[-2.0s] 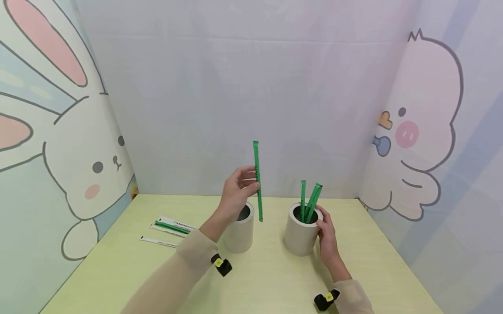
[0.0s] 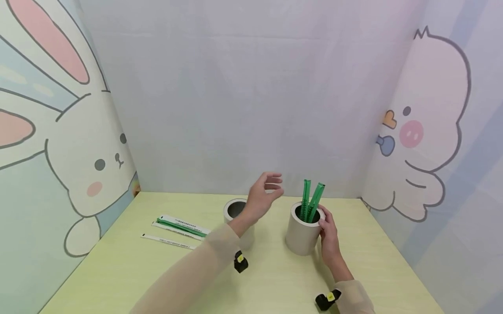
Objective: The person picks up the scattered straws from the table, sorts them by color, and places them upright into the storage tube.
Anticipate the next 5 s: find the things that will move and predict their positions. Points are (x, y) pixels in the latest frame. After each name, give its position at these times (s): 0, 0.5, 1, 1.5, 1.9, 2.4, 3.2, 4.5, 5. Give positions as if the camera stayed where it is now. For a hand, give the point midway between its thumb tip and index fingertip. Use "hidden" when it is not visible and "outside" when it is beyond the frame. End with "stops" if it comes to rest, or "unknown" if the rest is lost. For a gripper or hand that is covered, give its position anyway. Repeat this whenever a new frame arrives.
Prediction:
green wrapped straw: (185, 229) (185, 229) (185, 229) (185, 229) (185, 229) (185, 229) (189, 230) (211, 203) (249, 195)
left hand: (283, 183) (244, 182) (212, 201) (192, 225) (189, 229) (187, 232) (188, 232) (213, 196) (249, 185)

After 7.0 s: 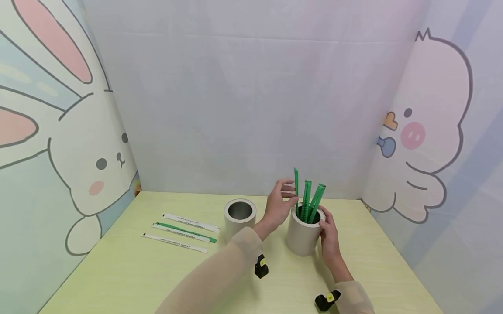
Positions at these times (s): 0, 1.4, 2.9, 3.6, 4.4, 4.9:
green wrapped straw: (186, 232) (186, 232) (191, 233) (190, 228) (201, 212) (220, 207)
left hand: (297, 190) (213, 199) (188, 233) (189, 231) (200, 212) (218, 205)

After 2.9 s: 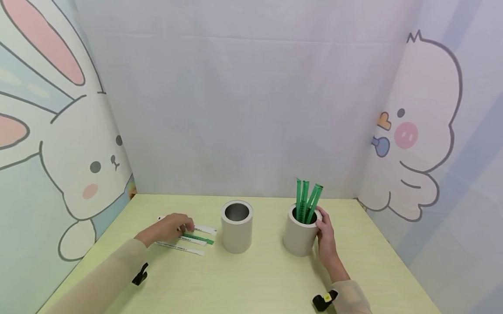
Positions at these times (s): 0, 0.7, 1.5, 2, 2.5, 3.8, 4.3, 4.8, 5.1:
green wrapped straw: (187, 235) (186, 231) (197, 214) (216, 209) (246, 194) (294, 182) (296, 192) (299, 204) (297, 202)
left hand: (184, 235) (185, 233) (197, 214) (215, 206) (245, 190) (295, 178) (298, 191) stops

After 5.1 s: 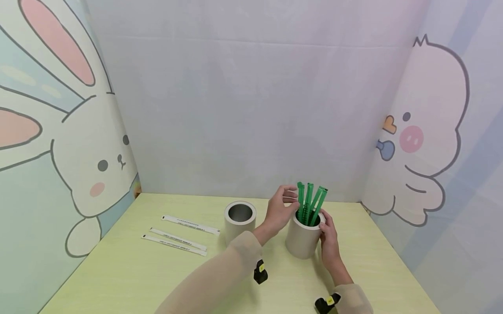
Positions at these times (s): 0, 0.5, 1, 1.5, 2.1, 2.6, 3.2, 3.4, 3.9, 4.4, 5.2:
left hand: (299, 196) (283, 189) (256, 183) (232, 186) (203, 194) (190, 201) (185, 213) (186, 215) (187, 224) (183, 235) (175, 249)
right hand: (324, 218) (323, 218) (324, 218) (332, 205) (314, 194) (280, 199) (258, 208) (256, 210) (252, 212) stops

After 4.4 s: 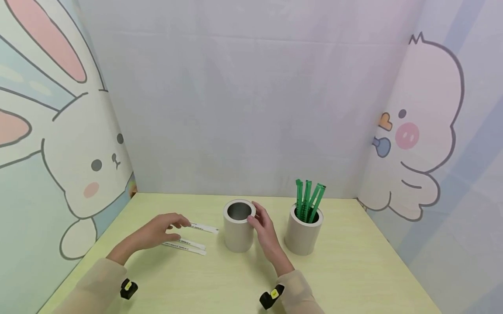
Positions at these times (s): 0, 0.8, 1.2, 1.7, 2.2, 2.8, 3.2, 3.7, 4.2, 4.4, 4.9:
white wrapped straw: (174, 245) (176, 246) (179, 245) (179, 233) (194, 210) (207, 191) (213, 180) (214, 176) (222, 182) (225, 185) (232, 202)
left hand: (182, 235) (174, 249) (174, 248) (181, 238) (194, 210) (203, 190) (208, 179) (211, 176) (219, 181) (222, 183) (226, 188)

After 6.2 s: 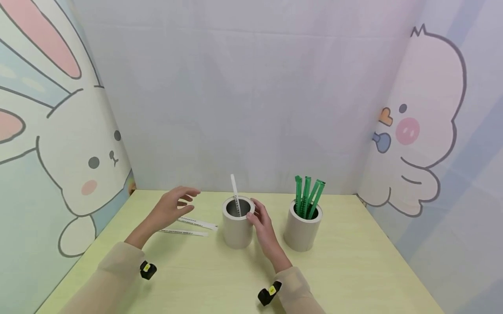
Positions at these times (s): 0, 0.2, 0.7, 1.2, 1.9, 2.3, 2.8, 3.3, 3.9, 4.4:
white wrapped straw: (178, 232) (178, 232) (178, 232) (179, 231) (179, 234) (179, 221) (187, 209) (199, 194) (206, 178) (211, 175)
left hand: (194, 202) (191, 212) (182, 230) (178, 238) (176, 235) (179, 225) (187, 208) (198, 194) (203, 175) (206, 170)

